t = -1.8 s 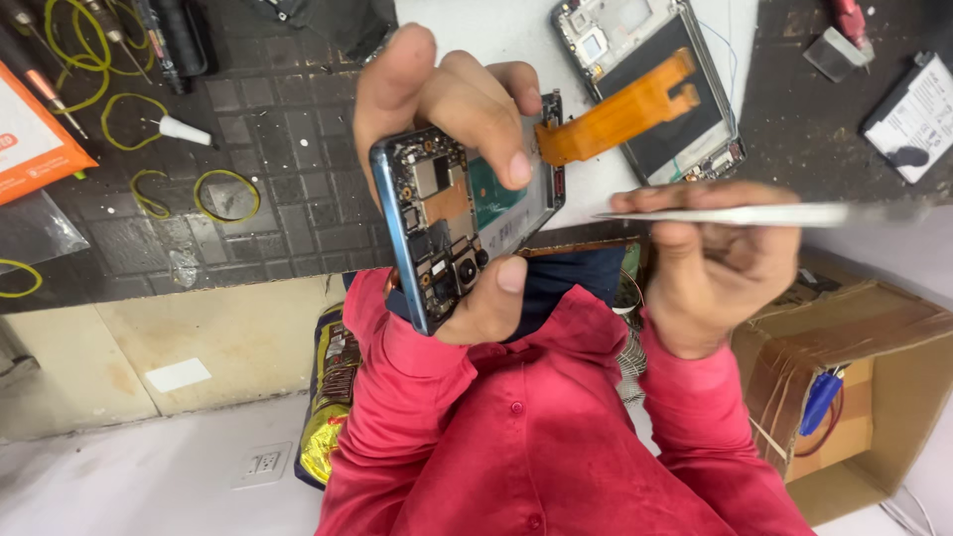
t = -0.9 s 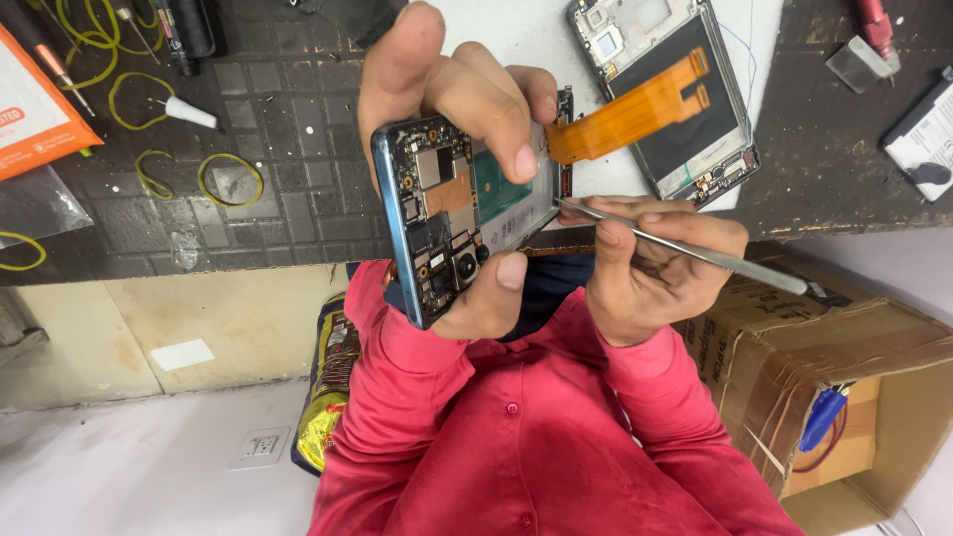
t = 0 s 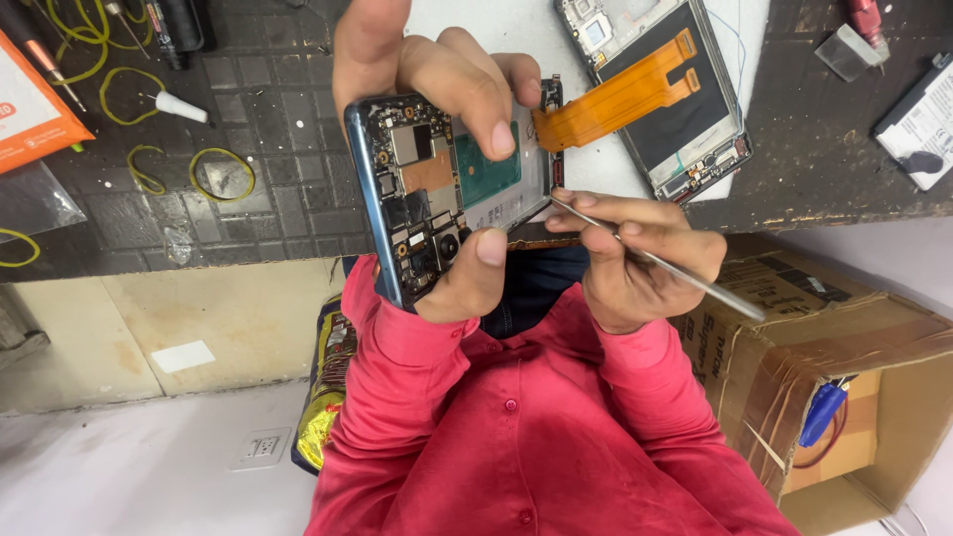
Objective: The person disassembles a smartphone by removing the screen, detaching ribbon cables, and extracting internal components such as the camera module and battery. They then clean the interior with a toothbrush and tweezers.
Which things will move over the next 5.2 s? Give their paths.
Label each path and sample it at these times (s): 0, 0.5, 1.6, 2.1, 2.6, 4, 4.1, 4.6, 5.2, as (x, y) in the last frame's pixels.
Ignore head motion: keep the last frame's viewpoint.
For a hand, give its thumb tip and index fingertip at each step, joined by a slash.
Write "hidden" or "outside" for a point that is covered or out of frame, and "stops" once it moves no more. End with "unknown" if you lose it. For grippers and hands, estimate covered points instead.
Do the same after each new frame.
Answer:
metal tweezers: (655, 259) (639, 274) (624, 282) (624, 285) (594, 290) (545, 230) (547, 230) (538, 220) (589, 203)
left hand: (511, 235)/(392, 22) (509, 238)/(390, 41) (518, 236)/(400, 32) (521, 239)/(406, 37) (522, 235)/(410, 49) (524, 254)/(410, 51) (524, 253)/(409, 45) (522, 249)/(409, 39) (524, 243)/(394, 27)
right hand: (596, 236)/(645, 226) (590, 242)/(633, 231) (582, 248)/(630, 252) (576, 243)/(622, 246) (557, 236)/(601, 256) (554, 210)/(557, 190) (555, 211)/(557, 191) (549, 217)/(564, 187) (564, 197)/(571, 160)

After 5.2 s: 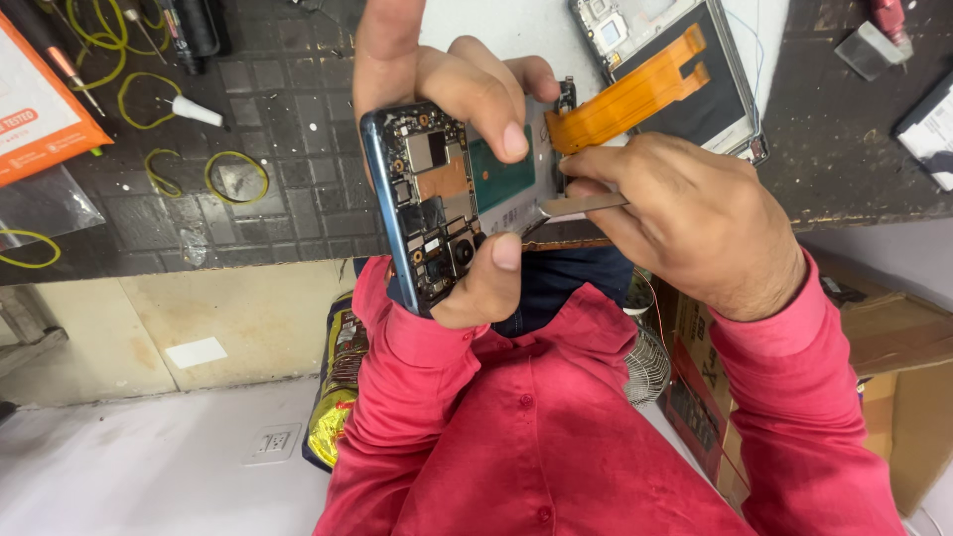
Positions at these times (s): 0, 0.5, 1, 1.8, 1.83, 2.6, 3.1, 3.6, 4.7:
opened blue smartphone body: (466, 188) (467, 184) (463, 184) (459, 182) (460, 182) (466, 184) (467, 181) (491, 183) (486, 181)
metal tweezers: (596, 201) (559, 229) (552, 224) (732, 224) (742, 224) (674, 253) (647, 277) (672, 257) (618, 287)
orange ribbon flex cable: (630, 95) (633, 95) (633, 94) (627, 88) (629, 85) (637, 89) (635, 87) (656, 81) (642, 87)
left hand: (531, 241)/(403, 30) (534, 233)/(409, 22) (526, 239)/(413, 37) (516, 233)/outside (517, 233)/outside (520, 233)/(396, 37) (524, 231)/(403, 39) (572, 195)/(564, 77) (539, 201)/(560, 86)
right hand: (570, 196)/(578, 158) (569, 213)/(573, 188) (573, 210)/(588, 192) (680, 182)/(661, 165) (684, 188)/(668, 172) (611, 216)/(649, 219) (590, 227)/(624, 236) (611, 225)/(650, 229) (572, 223)/(605, 236)

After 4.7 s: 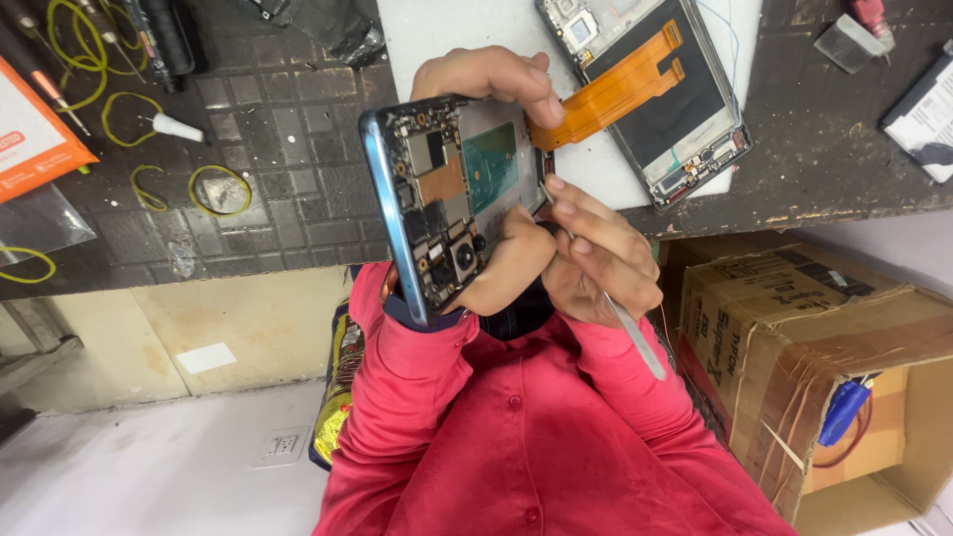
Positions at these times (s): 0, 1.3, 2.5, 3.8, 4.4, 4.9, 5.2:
opened blue smartphone body: (459, 191) (450, 187) (446, 202) (442, 194) (435, 191) stops
metal tweezers: (603, 290) (584, 307) (536, 259) (526, 232) (533, 221) (536, 221) (553, 194)
orange ribbon flex cable: (610, 92) (603, 97) (590, 107) (591, 100) (589, 106) (595, 103) (597, 101)
left hand: (516, 207)/(525, 95) (511, 211)/(508, 108) (529, 222)/(500, 121) (518, 207)/(497, 53) (501, 218)/(491, 60) (499, 213)/(477, 49) (497, 212)/(464, 44)
right hand: (556, 226)/(588, 240) (547, 228)/(584, 252) (549, 211)/(547, 181) (578, 183)/(571, 163) (550, 193)/(570, 166) (557, 168)/(572, 158) (580, 146)/(599, 142)

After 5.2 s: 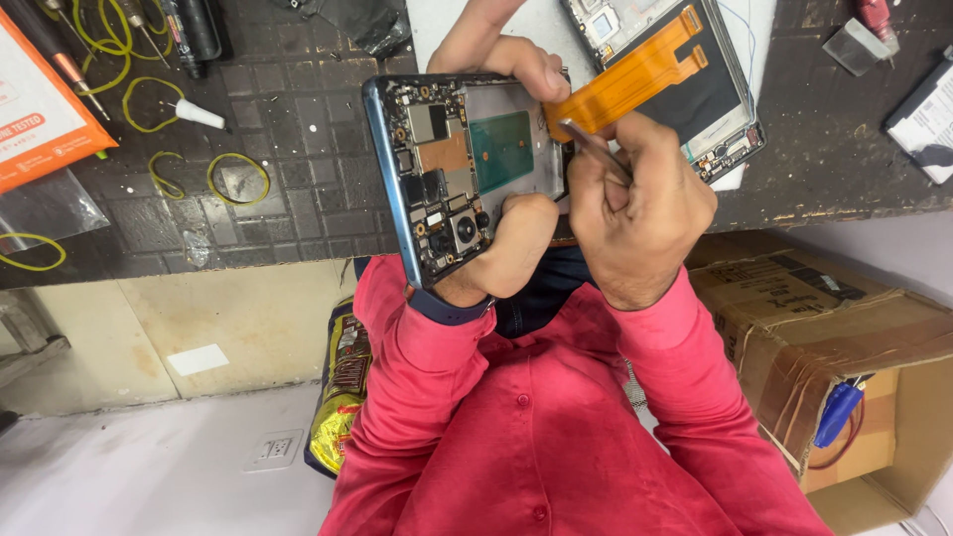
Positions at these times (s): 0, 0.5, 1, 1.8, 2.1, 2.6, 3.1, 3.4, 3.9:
opened blue smartphone body: (465, 164) (442, 161) (412, 148) (423, 147) (429, 143) (457, 139) (465, 135) stops
metal tweezers: (603, 153) (727, 119) (858, 79) (950, 50) (925, 46) stops
orange ribbon flex cable: (627, 82) (610, 90) (589, 105) (605, 131) (604, 147) (625, 204) (635, 207) (628, 210) (640, 211)
left hand: (521, 194)/(501, 23) (523, 155)/(471, 19) (435, 212)/(433, 8) (445, 209)/(447, 4) (448, 209)/(463, 17) (427, 159)/(510, 59) (435, 136)/(510, 39) (444, 132)/(515, 46) (437, 130)/(514, 52)
right hand: (598, 135)/(618, 130) (674, 90)/(687, 102) outside/(916, 117) (893, 66)/(910, 57) (812, 86)/(847, 60) (591, 207)/(568, 159) (575, 197)/(569, 176) (570, 208)/(561, 190) (573, 208)/(566, 187)

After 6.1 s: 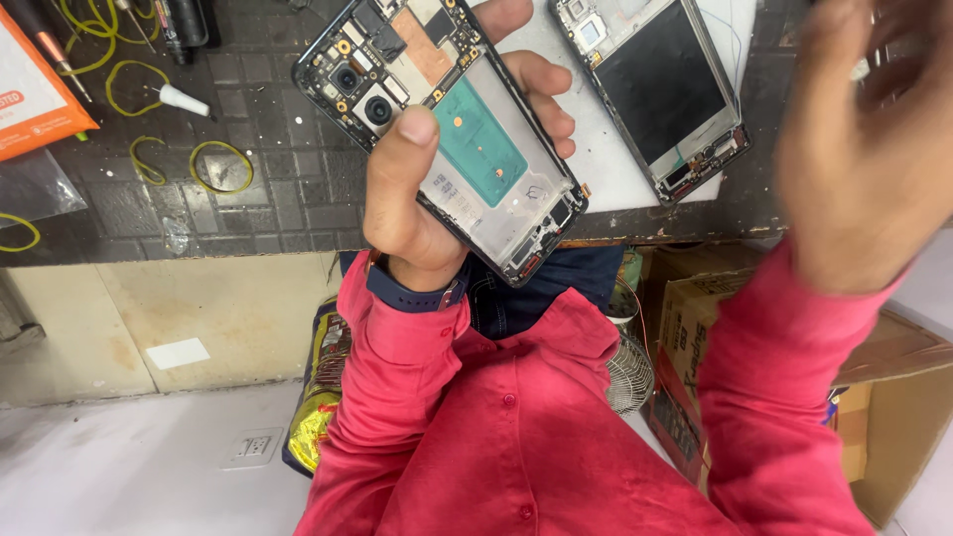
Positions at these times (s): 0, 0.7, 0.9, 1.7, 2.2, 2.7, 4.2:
opened blue smartphone body: (450, 127) (463, 103) (476, 100) (475, 75) (454, 104) (443, 120) (463, 126)
left hand: (405, 117)/(503, 29) (323, 57)/(532, 5) (345, 38)/(546, 10) outside (327, 24)/(517, 12) (328, 39)/(524, 27) (401, 88)/(480, 63)
right hand: (815, 88)/(856, 72) (552, 224)/(592, 180) (586, 205)/(617, 174) (650, 127)/(674, 110) (834, 126)/(857, 122) (775, 75)/(794, 65) (467, 64)/(470, 43)

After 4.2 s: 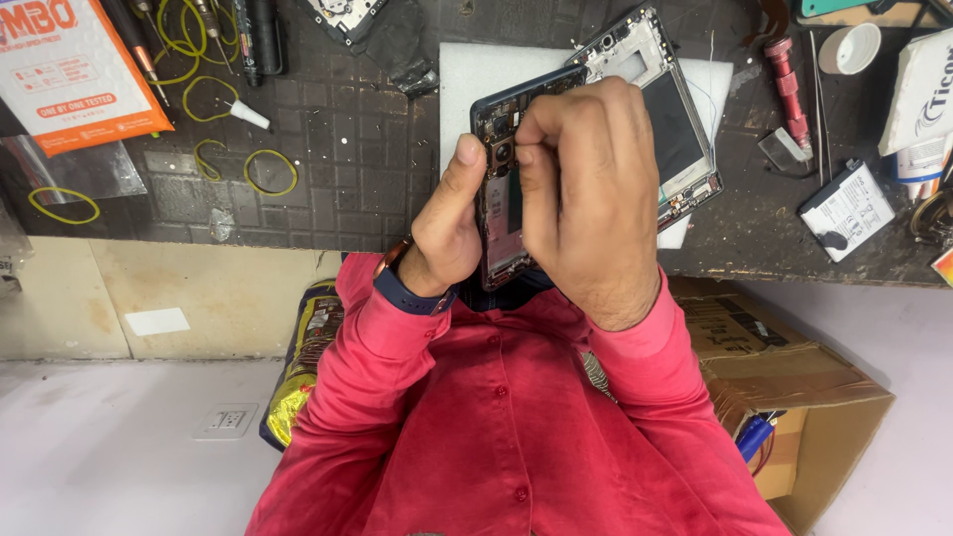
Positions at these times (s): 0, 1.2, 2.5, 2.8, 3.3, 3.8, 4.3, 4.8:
opened blue smartphone body: (506, 179) (503, 169) (505, 175) (506, 176) (512, 170) (511, 164) (522, 166) (525, 167)
left hand: (459, 142)/(526, 127) (457, 147)/(521, 127) (453, 228)/(549, 128) (459, 231)/(552, 123) (467, 237)/(554, 117) (470, 229)/(551, 118) (484, 238)/(559, 111) (482, 241)/(559, 110)
right hand: (529, 144)/(539, 135) (525, 146)/(542, 130) (511, 223)/(517, 201) (514, 221)/(523, 200) (524, 194)/(536, 198) (525, 187)/(535, 186) (539, 209)/(545, 192) (539, 196)/(549, 199)

